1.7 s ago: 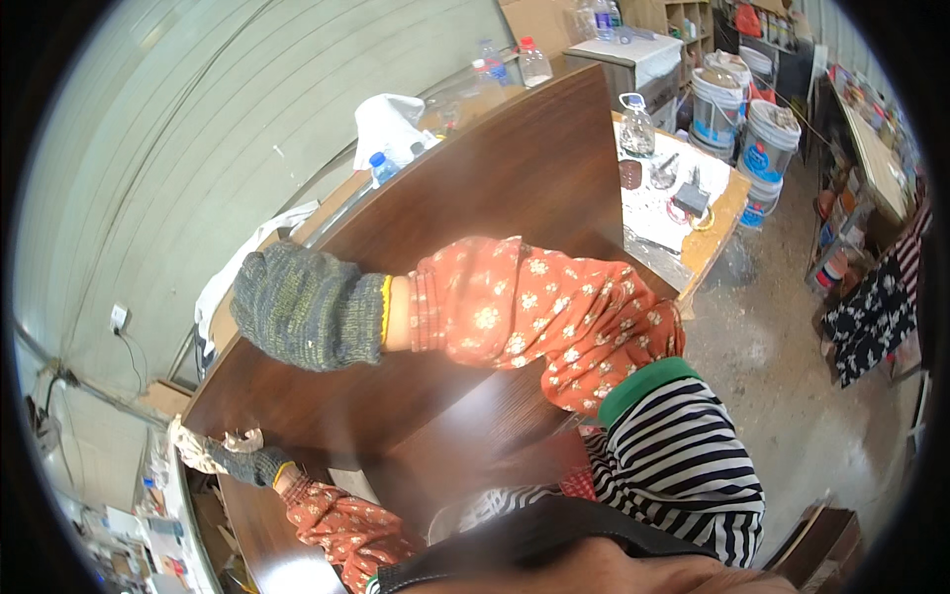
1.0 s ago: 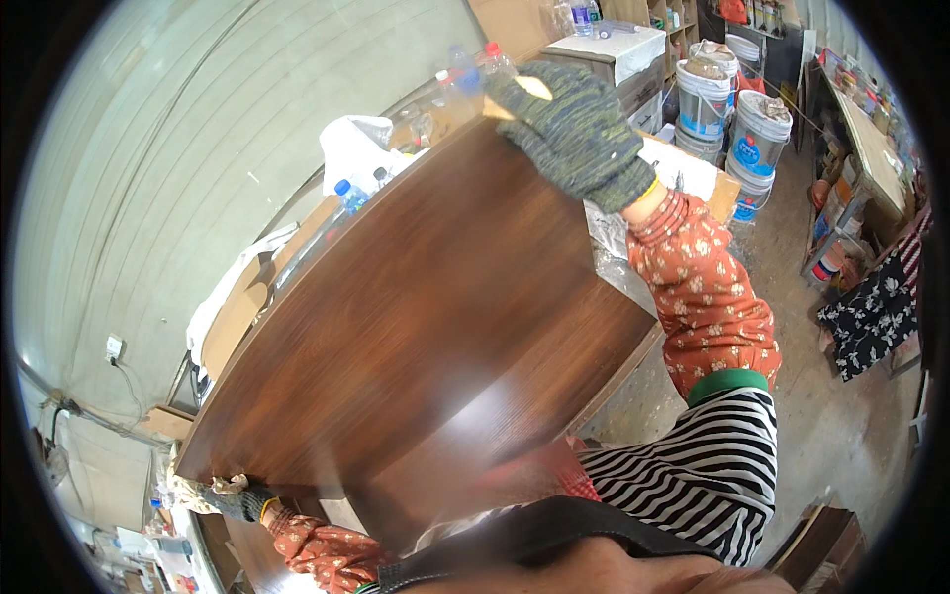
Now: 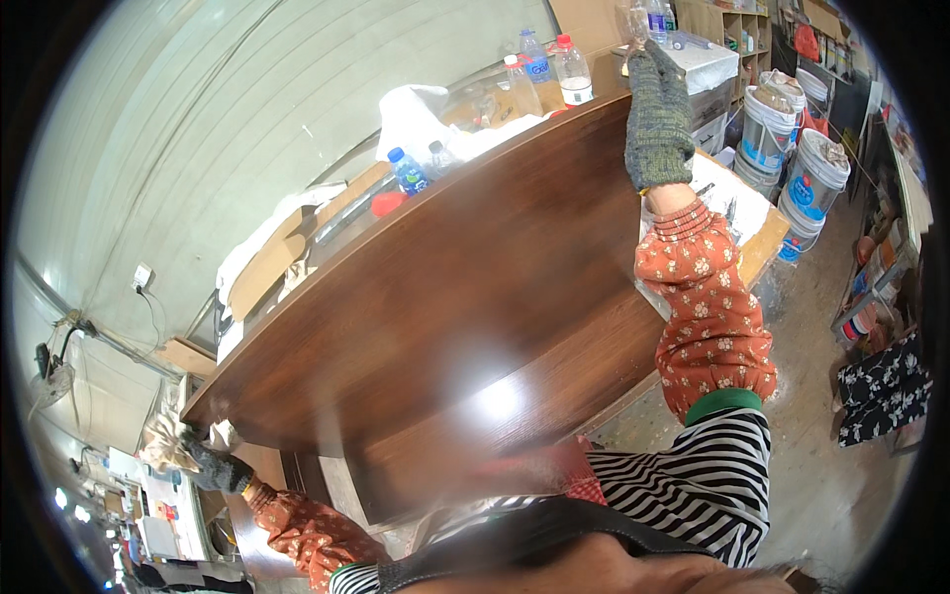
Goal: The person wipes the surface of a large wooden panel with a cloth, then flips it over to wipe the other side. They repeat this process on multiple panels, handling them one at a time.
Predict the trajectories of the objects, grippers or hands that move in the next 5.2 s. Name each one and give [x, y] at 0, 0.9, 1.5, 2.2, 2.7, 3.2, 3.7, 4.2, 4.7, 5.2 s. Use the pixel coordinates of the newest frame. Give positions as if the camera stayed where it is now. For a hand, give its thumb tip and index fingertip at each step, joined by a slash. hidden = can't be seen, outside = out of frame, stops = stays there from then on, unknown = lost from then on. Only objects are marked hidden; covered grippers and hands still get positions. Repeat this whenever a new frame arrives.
large dark brown wooden panel: [438, 282] [456, 274] [467, 257] [454, 266] [464, 266] [456, 282] [443, 286] [460, 287] [399, 317] [411, 279]
stained cream wiping cloth: [171, 438] [245, 321] [239, 324] [224, 336] [234, 342] [241, 339] [245, 335] [261, 331] [280, 338] [253, 365]
small yellow sandpaper piece: [629, 53] [573, 101] [621, 93] [646, 66] [698, 113] [509, 127] [485, 154] [549, 118] [388, 221] [247, 339]
left hand: [190, 422]/[171, 424] [233, 341]/[214, 325] [227, 337]/[211, 325] [210, 337]/[202, 328] [221, 353]/[209, 344] [222, 350]/[207, 339] [230, 352]/[213, 342] [241, 350]/[216, 335] [267, 363]/[232, 338] [232, 375]/[218, 361]
right hand: [633, 77]/[634, 45] [547, 130]/[540, 108] [592, 110]/[592, 86] [649, 97]/[636, 72] [690, 131]/[694, 100] [522, 160]/[502, 125] [498, 182]/[480, 146] [547, 149]/[534, 101] [393, 255]/[356, 220] [266, 369]/[248, 347]

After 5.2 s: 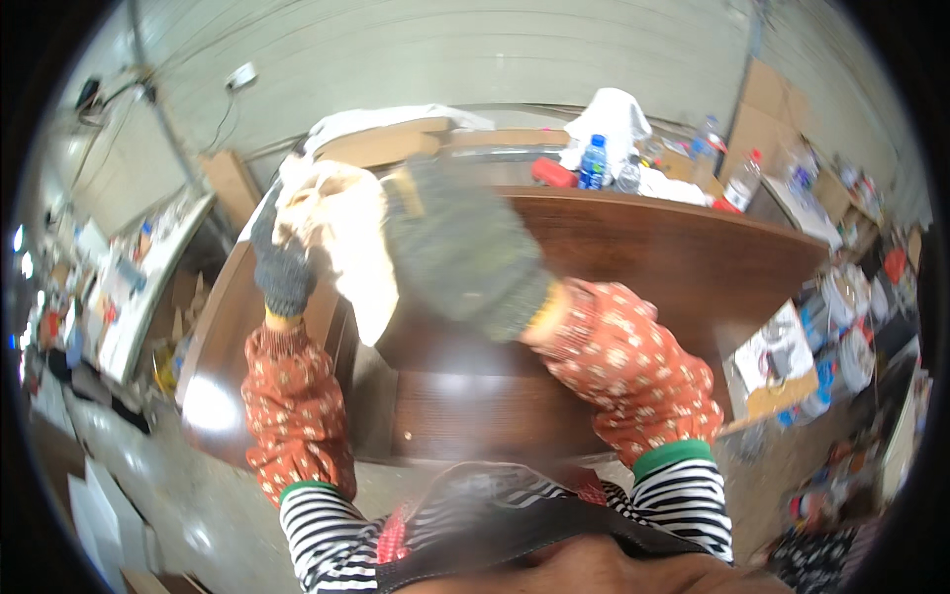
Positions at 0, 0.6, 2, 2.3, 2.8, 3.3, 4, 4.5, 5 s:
large dark brown wooden panel: [572, 252] [579, 285] [578, 279] [554, 276] [516, 309] [473, 269] [528, 301] [485, 287] [525, 316]
stained cream wiping cloth: [338, 226] [411, 233] [421, 157] [326, 171] [570, 163] [224, 239] [499, 218] [633, 373] [537, 219]
small yellow sandpaper piece: [404, 190] [711, 207] hidden hidden hidden hidden hidden hidden hidden
left hand: [307, 220]/[298, 195] [385, 229]/[371, 172] [395, 187]/[387, 147] [311, 202]/[304, 176] [528, 204]/[490, 157] [224, 251]/[211, 253] [455, 232]/[423, 172] [621, 336]/[659, 300] [476, 232]/[486, 150]
right hand: [402, 238]/[396, 199] [693, 237]/[704, 199] [764, 279]/[777, 262] [796, 259]/[815, 251] [636, 201]/[644, 153] [649, 188]/[656, 167] [649, 203]/[648, 173] [636, 219]/[635, 165] [620, 216]/[637, 165]

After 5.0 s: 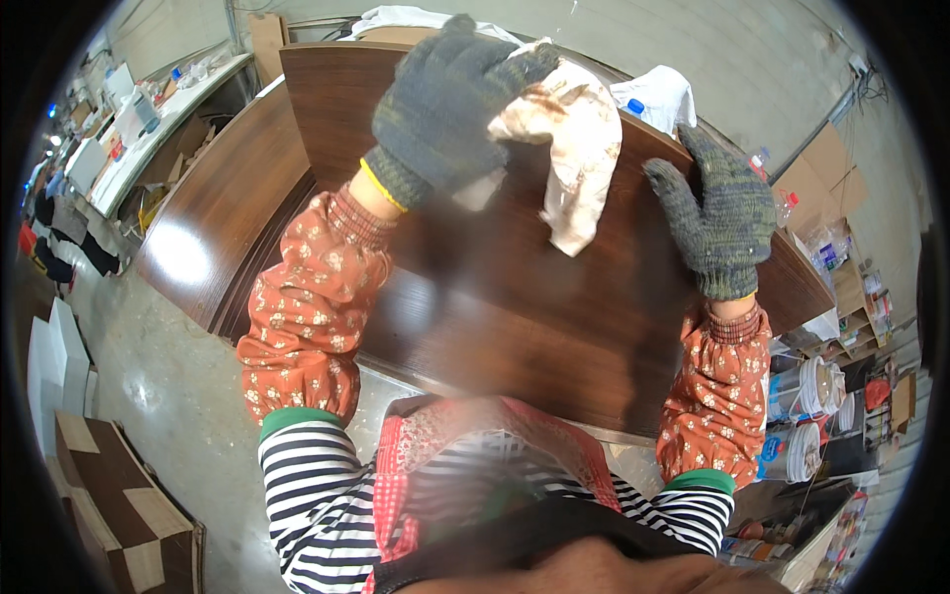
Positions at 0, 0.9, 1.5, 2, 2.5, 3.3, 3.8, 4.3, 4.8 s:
large dark brown wooden panel: [520, 223] [509, 193] [535, 226] [541, 238] [544, 219] [564, 237] [638, 231] [647, 246] [637, 276]
stained cream wiping cloth: [567, 134] [387, 76] [393, 59] [374, 58] [380, 68] [386, 62] [398, 64] [672, 173] [710, 212]
left hand: [502, 125]/[541, 49] [341, 59]/[338, 32] [348, 46]/[348, 16] [314, 28]/[328, 4] [345, 41]/[345, 18] [337, 43]/[342, 13] [366, 38]/[358, 8] [627, 134]/[691, 39] [600, 166]/[638, 39]
right hand: [650, 168]/[685, 131] [592, 112]/[629, 122] [577, 93]/[598, 96] [610, 114]/[630, 111] [620, 132]/[634, 130] [667, 158]/[682, 151] [796, 261]/[836, 247] [747, 317]/[769, 311] [716, 191]/[765, 109]

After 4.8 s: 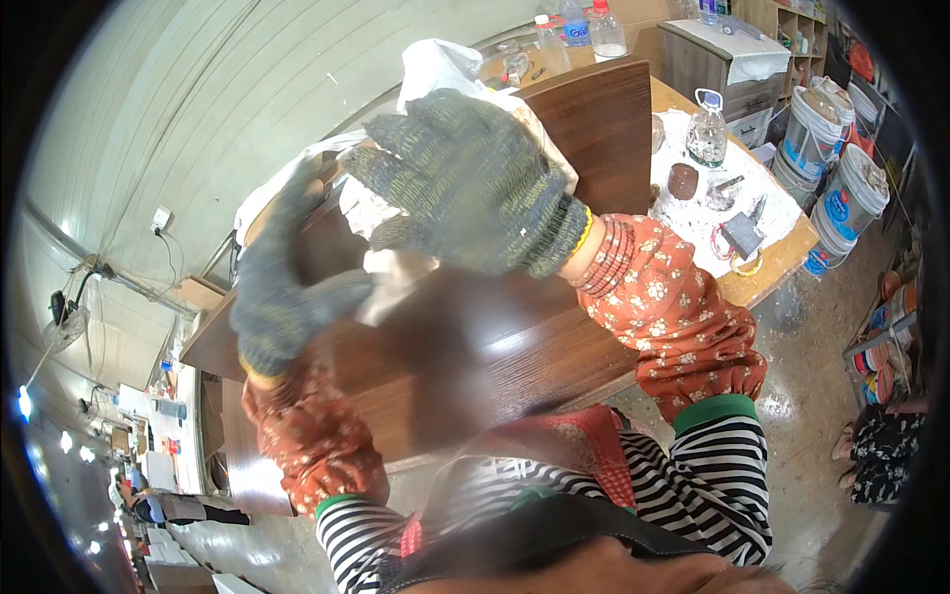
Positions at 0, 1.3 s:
large dark brown wooden panel: [453, 290] [483, 279]
stained cream wiping cloth: [389, 245] [630, 226]
left hand: [358, 273]/[309, 192] [406, 183]/[391, 197]
right hand: [378, 233]/[351, 155] [626, 248]/[654, 237]

